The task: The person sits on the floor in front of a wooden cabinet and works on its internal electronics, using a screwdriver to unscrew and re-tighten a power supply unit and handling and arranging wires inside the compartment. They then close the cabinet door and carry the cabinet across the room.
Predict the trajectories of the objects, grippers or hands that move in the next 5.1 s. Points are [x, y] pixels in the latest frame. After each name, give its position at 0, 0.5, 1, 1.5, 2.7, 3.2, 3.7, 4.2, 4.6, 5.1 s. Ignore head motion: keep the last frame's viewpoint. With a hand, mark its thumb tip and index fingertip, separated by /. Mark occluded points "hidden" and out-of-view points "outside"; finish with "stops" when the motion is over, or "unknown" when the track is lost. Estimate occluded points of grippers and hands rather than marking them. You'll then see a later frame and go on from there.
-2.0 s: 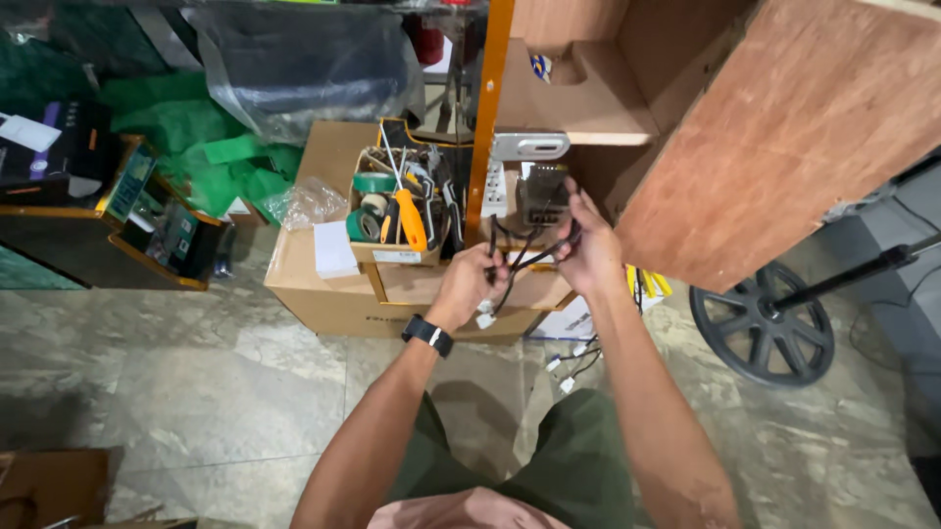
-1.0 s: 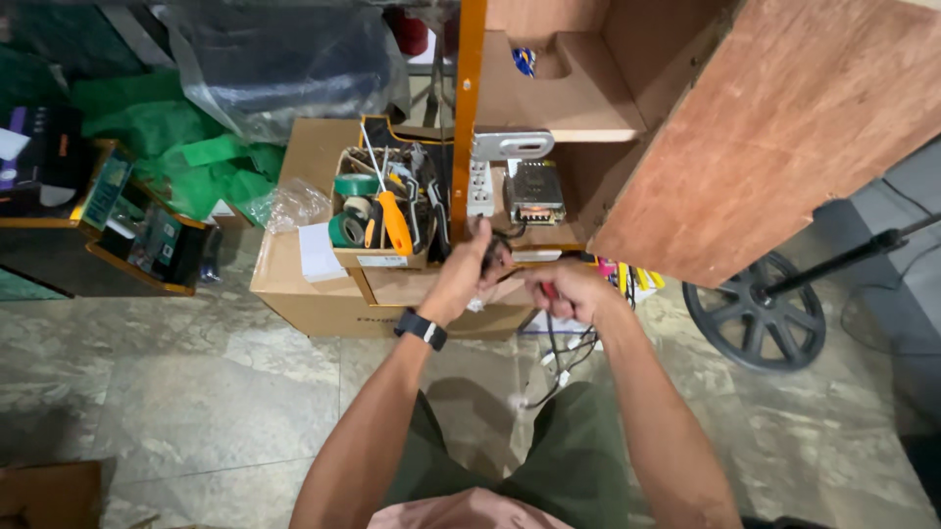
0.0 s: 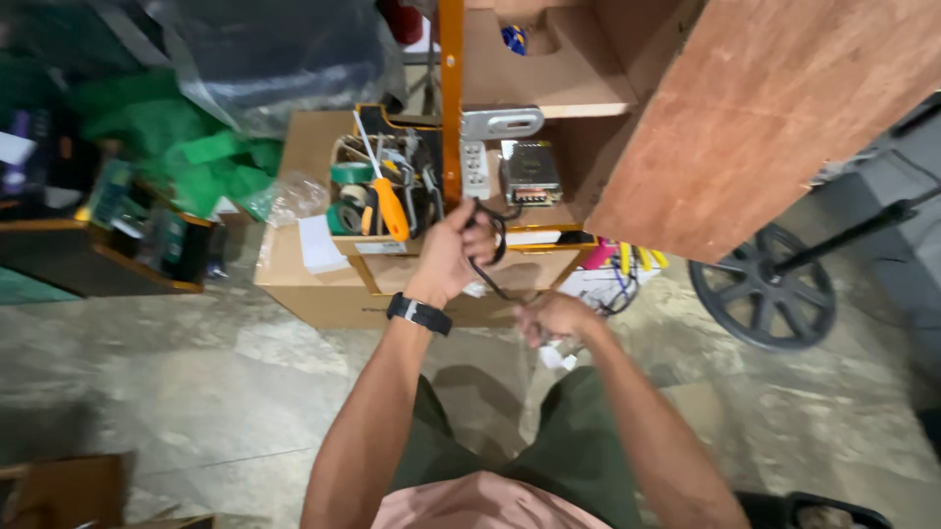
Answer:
black power cord with white tag: [488, 247] [488, 240] [498, 240] [489, 240] [501, 240] [493, 213] [496, 193] [511, 192] [520, 180] [526, 177]
small red-handled screwdriver: hidden hidden [538, 309] [516, 283] hidden hidden [546, 236] hidden hidden hidden
left hand: [466, 199]/[475, 223] [471, 201]/[501, 220] [459, 202]/[472, 230] [460, 210]/[467, 235] [485, 234]/[493, 240] [507, 223]/[514, 219] [492, 205]/[505, 199] [496, 210]/[492, 201] [505, 177]/[510, 195] [515, 195]/[520, 201]
right hand: [513, 311]/[520, 330] [495, 245]/[491, 233] [521, 274]/[507, 286] [507, 250]/[505, 249] [533, 223]/[525, 212] [525, 246]/[524, 217] [521, 234]/[523, 190] [541, 204]/[537, 202] [543, 197]/[542, 177] [615, 235]/[614, 225]

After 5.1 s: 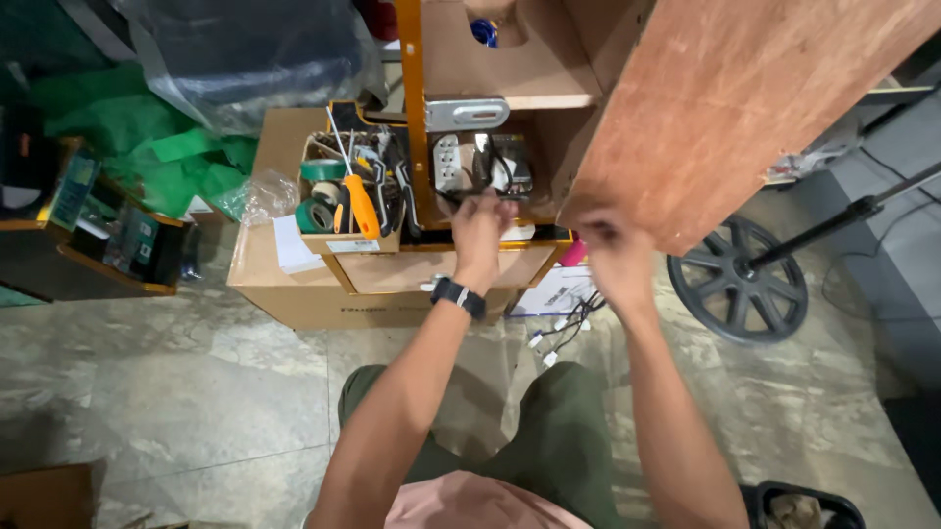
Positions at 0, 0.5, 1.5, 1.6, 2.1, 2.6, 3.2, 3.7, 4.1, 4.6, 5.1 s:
wooden cabinet with orange trim: [512, 100] [512, 100] [512, 100] [512, 100] [512, 100] [512, 100] [512, 100] [512, 79] [512, 80] [515, 62] [535, 36]
plywood cabinet door: [720, 110] [715, 110] [616, 149] [607, 138] [555, 96] [534, 87] [532, 73] [527, 78] [521, 78] [523, 74] [533, 70]
small red-handled screwdriver: hidden hidden [582, 307] [566, 298] [515, 259] hidden hidden hidden hidden hidden hidden
left hand: [490, 191]/[496, 198] [485, 218]/[487, 214] [451, 184]/[465, 132] [462, 172]/[484, 96] [401, 165]/[402, 123] [418, 173]/[417, 134] [464, 138]/[381, 23] [481, 129]/[393, 33] [468, 126]/[389, 51] [466, 150]/[398, 55] [477, 141]/[438, 87]
right hand: [589, 231]/[587, 221] [696, 234]/[743, 202] [545, 283]/[587, 258] [535, 276]/[569, 254] [487, 241]/[508, 226] [481, 211]/[464, 172] [552, 115]/[631, 94] [536, 132]/[579, 115] [533, 131]/[579, 118] [544, 169]/[552, 140] [560, 169]/[578, 147]

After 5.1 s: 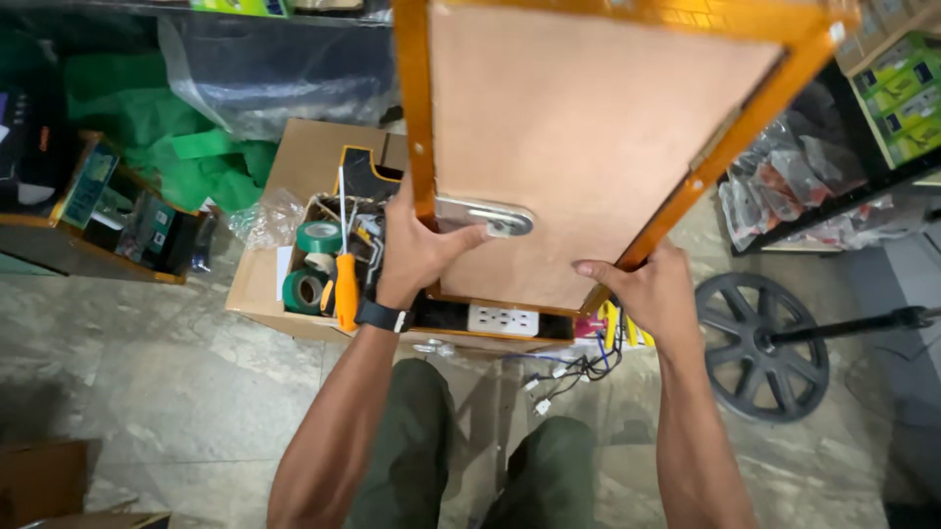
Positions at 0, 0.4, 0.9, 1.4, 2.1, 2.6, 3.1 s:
wooden cabinet with orange trim: [566, 154] [663, 22] outside outside outside outside outside
plywood cabinet door: [566, 154] [604, 91] [597, 70] [42, 352] outside outside outside
left hand: [491, 229]/[457, 163] [532, 147]/[517, 129] [480, 54]/[466, 101] outside outside outside outside
right hand: [579, 264]/[603, 240] [694, 198]/[761, 138] [823, 51]/[802, 48] [219, 227]/[184, 137] outside/[147, 512] outside outside

